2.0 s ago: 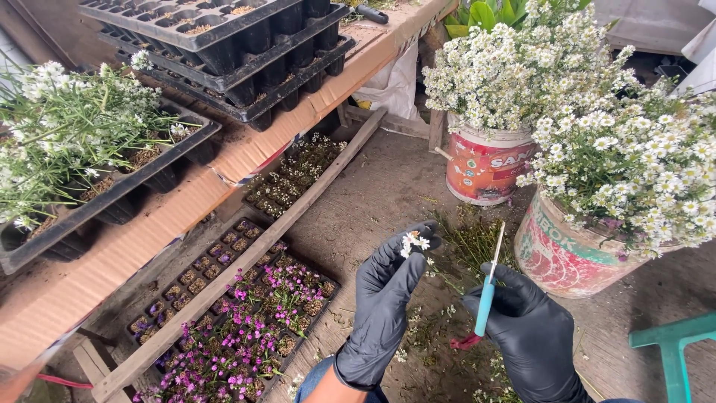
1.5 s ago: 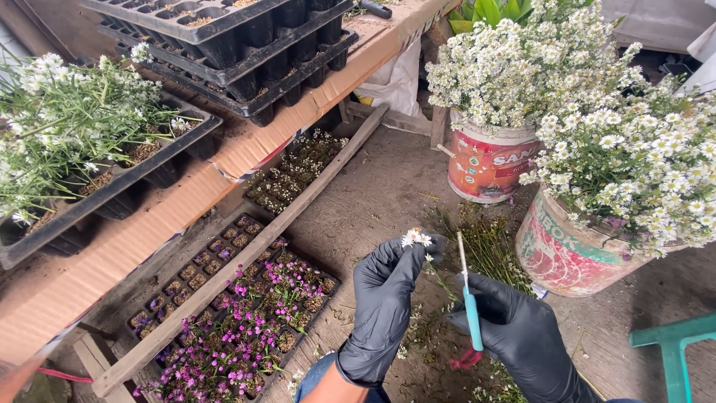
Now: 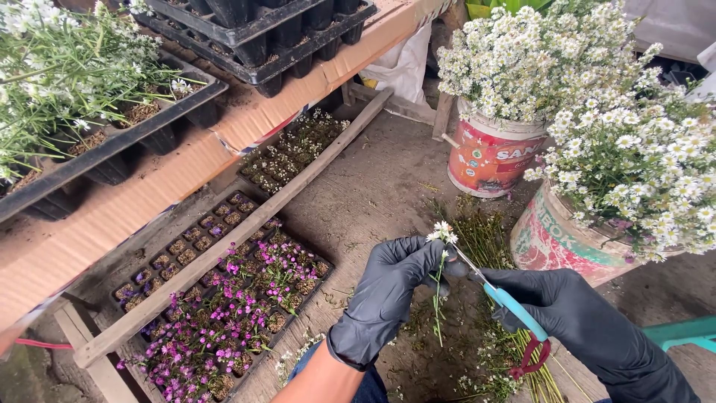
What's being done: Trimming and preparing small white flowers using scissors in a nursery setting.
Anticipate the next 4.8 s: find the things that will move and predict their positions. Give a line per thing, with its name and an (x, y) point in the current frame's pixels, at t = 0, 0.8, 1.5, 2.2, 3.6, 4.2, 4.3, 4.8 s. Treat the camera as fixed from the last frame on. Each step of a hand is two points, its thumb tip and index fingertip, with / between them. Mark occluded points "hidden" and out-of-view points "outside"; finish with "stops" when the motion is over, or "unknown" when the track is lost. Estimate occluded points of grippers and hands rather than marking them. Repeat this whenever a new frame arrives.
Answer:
teal-handled scissors: (497, 293) (498, 294) (498, 294) (496, 296) (502, 297) (458, 291) (460, 288) (453, 290)
small white flower sprig: (443, 255) (445, 256) (446, 258) (447, 260) (445, 262) (435, 243) stops
left hand: (445, 244)/(457, 255) (446, 246)/(459, 259) (448, 248)/(461, 256) (450, 250)/(458, 269) (451, 253)/(453, 264) (439, 241)/(442, 239) stops
right hand: (501, 314)/(480, 276) (501, 310)/(479, 279) (500, 313)/(477, 280) (499, 318)/(476, 280) (506, 319)/(481, 286) (437, 317)/(442, 280) (437, 307)/(442, 274) (433, 311)/(440, 275)

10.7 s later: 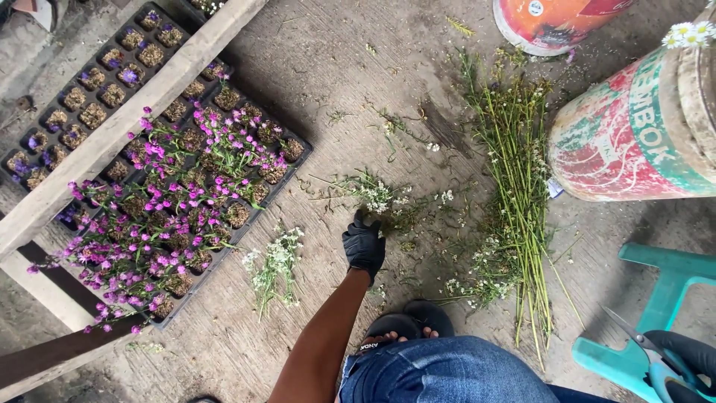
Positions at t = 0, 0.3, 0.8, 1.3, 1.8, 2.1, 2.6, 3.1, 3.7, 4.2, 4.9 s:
teal-handled scissors: (651, 354) (646, 356) (641, 347) (613, 309) (605, 200) (628, 209) (648, 242) outside outside outside outside
small white flower sprig with forked stem: hidden hidden (373, 202) (394, 221) (456, 280) (499, 344) (529, 386) (517, 346) (482, 318) (483, 318) (492, 324)
left hand: (384, 241)/(380, 224) (393, 236)/(387, 215) (371, 240)/(368, 236) (392, 219)/(395, 203) (481, 287)/(501, 273) (514, 353)/(541, 336) (551, 393)/(605, 383) (515, 347)/(534, 376) (500, 321)/(539, 311) (516, 330)/(568, 293) (520, 337)/(568, 307)
right hand: (658, 363)/(638, 337) (651, 373)/(631, 333) (652, 368)/(634, 324) (623, 332)/(615, 288) (606, 232)/(611, 165) (610, 240)/(626, 166) (610, 283)/(633, 200) (712, 394)/outside outside outside outside

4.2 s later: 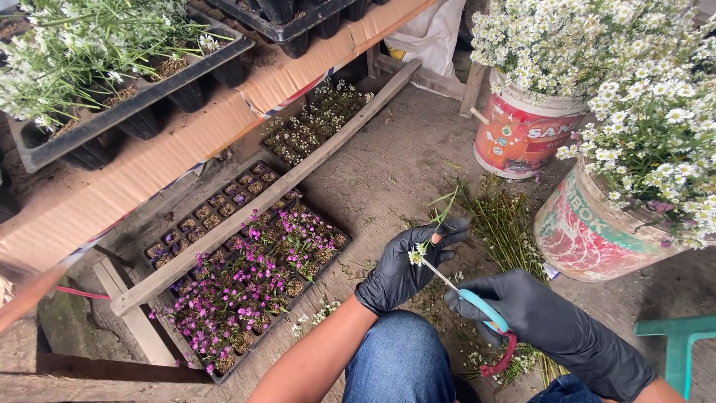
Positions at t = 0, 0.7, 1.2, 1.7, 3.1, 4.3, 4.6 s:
teal-handled scissors: (463, 293) (462, 293) (487, 321) (527, 215) (319, 265) (423, 287) (388, 275)
small white flower sprig with forked stem: (428, 238) (432, 240) (425, 236) (448, 261) hidden hidden hidden
left hand: (439, 237)/(460, 226) (441, 241)/(460, 230) (434, 234)/(456, 222) (456, 258)/(471, 250) (194, 397)/(221, 382) (335, 362)/(346, 341) (406, 280)/(403, 262)
right hand: (459, 310)/(442, 305) (451, 304)/(444, 314) (482, 338)/(469, 329) (503, 229)/(514, 201) (334, 275)/(313, 259) (430, 303)/(416, 274) (394, 284)/(396, 268)

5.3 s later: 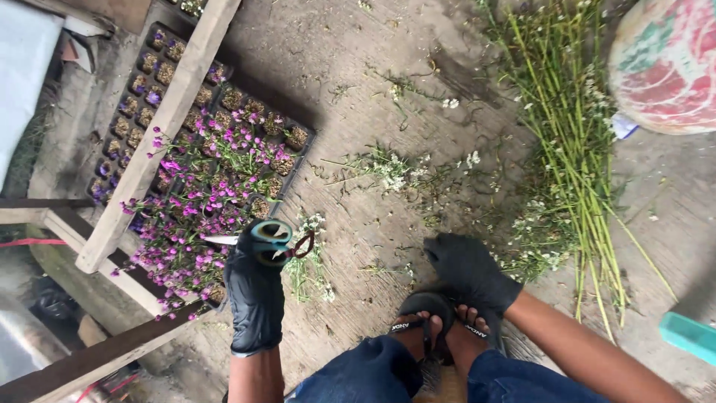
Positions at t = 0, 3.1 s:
teal-handled scissors: (257, 241) (282, 279)
left hand: (253, 232)/(265, 224) (268, 326)/(283, 310)
right hand: (421, 257)/(425, 249) (460, 177)/(459, 176)

